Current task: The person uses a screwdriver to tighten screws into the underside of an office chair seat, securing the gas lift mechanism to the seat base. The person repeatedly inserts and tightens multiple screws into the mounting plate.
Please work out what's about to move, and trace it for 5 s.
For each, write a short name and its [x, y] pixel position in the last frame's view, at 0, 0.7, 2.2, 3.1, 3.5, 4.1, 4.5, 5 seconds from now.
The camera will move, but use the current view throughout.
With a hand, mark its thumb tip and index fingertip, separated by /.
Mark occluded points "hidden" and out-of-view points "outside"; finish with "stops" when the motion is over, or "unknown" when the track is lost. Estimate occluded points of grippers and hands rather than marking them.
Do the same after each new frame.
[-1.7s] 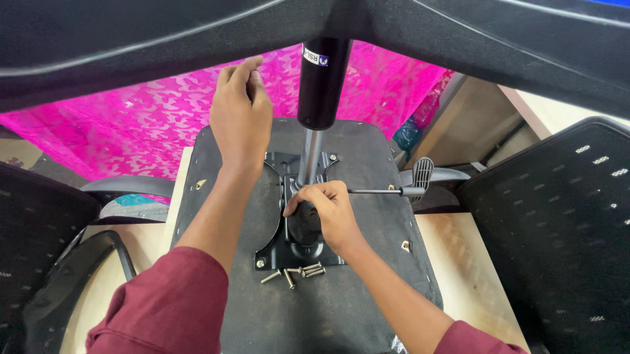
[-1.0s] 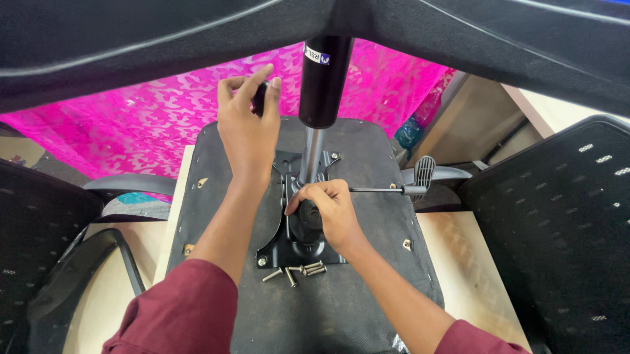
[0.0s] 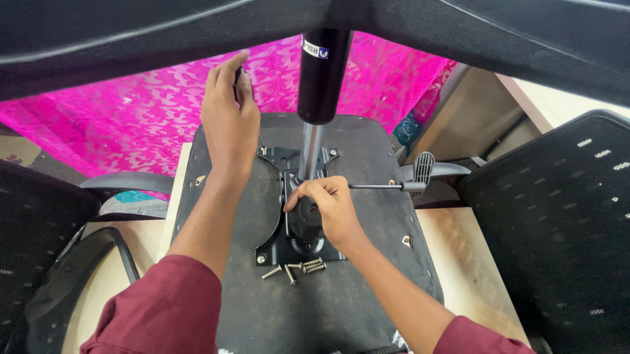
left hand: [246, 70]/[243, 47] [257, 67]/[255, 45] [260, 74]/[255, 63] [256, 71]/[253, 51] [258, 74]/[253, 55] [255, 66]/[254, 50] [258, 69]/[258, 53] [259, 72]/[251, 56]

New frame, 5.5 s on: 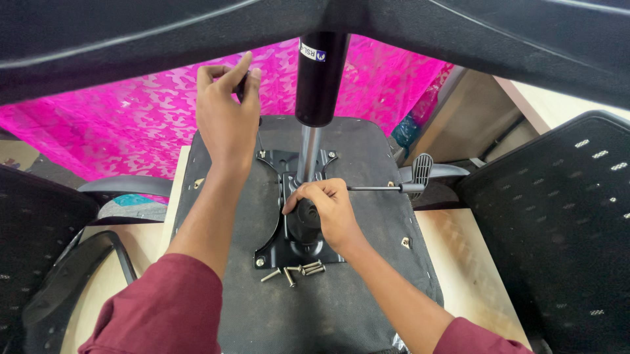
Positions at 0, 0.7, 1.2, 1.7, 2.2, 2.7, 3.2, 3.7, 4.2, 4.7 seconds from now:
left hand: [255, 76]/[247, 61] [258, 72]/[248, 54] [247, 74]/[245, 56] [248, 67]/[244, 52] [263, 73]/[252, 59] [257, 75]/[250, 65] [248, 67]/[240, 50] [250, 66]/[247, 52] [262, 73]/[249, 62] [250, 74]/[247, 61]

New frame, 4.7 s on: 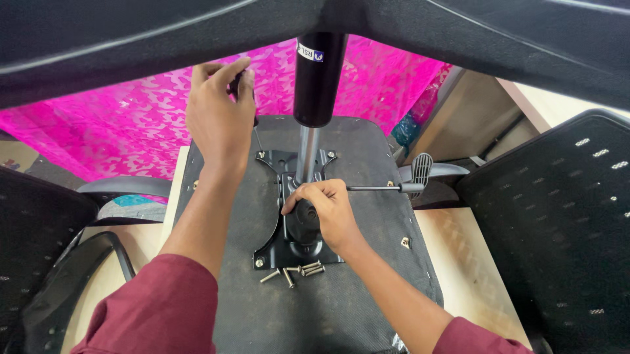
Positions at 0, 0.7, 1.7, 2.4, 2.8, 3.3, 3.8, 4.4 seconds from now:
left hand: [247, 74]/[244, 62] [258, 79]/[250, 67] [251, 68]/[251, 55] [252, 74]/[245, 54] [250, 74]/[243, 53] [252, 78]/[254, 58] [262, 85]/[251, 65] [249, 74]/[249, 56]

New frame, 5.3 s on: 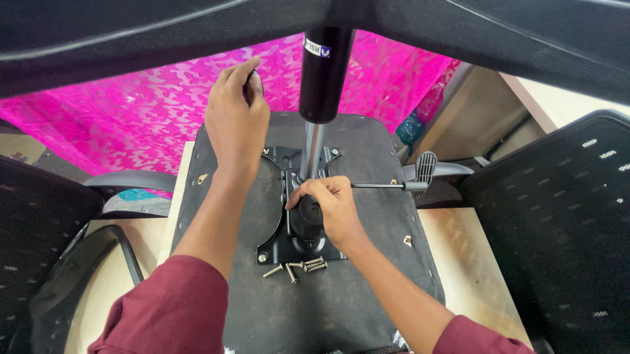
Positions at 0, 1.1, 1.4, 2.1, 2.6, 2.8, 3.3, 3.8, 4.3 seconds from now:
black-handled screwdriver: [248, 93] [246, 86] [248, 88] [247, 86] [244, 86] [250, 85] [260, 85] [252, 85] [254, 85]
left hand: [258, 74]/[256, 57] [251, 66]/[248, 52] [255, 72]/[251, 59] [260, 70]/[247, 59] [253, 69]/[243, 58] [261, 65]/[252, 46] [276, 73]/[262, 59] [263, 71]/[249, 54] [261, 67]/[260, 47]

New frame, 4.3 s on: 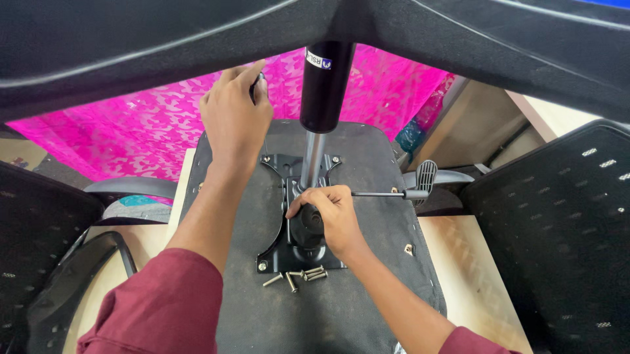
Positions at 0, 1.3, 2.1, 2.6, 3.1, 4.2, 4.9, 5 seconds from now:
left hand: [262, 77]/[261, 57] [271, 86]/[259, 70] [271, 88]/[260, 72] [263, 80]/[254, 59] [260, 75]/[260, 58] [266, 81]/[255, 64] [260, 78]/[261, 60] [265, 81]/[258, 64]

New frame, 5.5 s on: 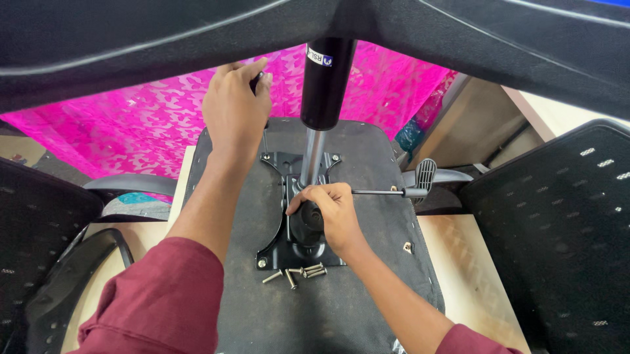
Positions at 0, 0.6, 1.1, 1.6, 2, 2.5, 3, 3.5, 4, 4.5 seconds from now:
left hand: [265, 79]/[258, 62] [270, 80]/[264, 62] [274, 84]/[261, 66] [268, 80]/[264, 65] [268, 79]/[264, 65] [272, 76]/[262, 54] [270, 75]/[270, 57] [271, 83]/[268, 70] [270, 80]/[268, 64] [280, 75]/[281, 62]

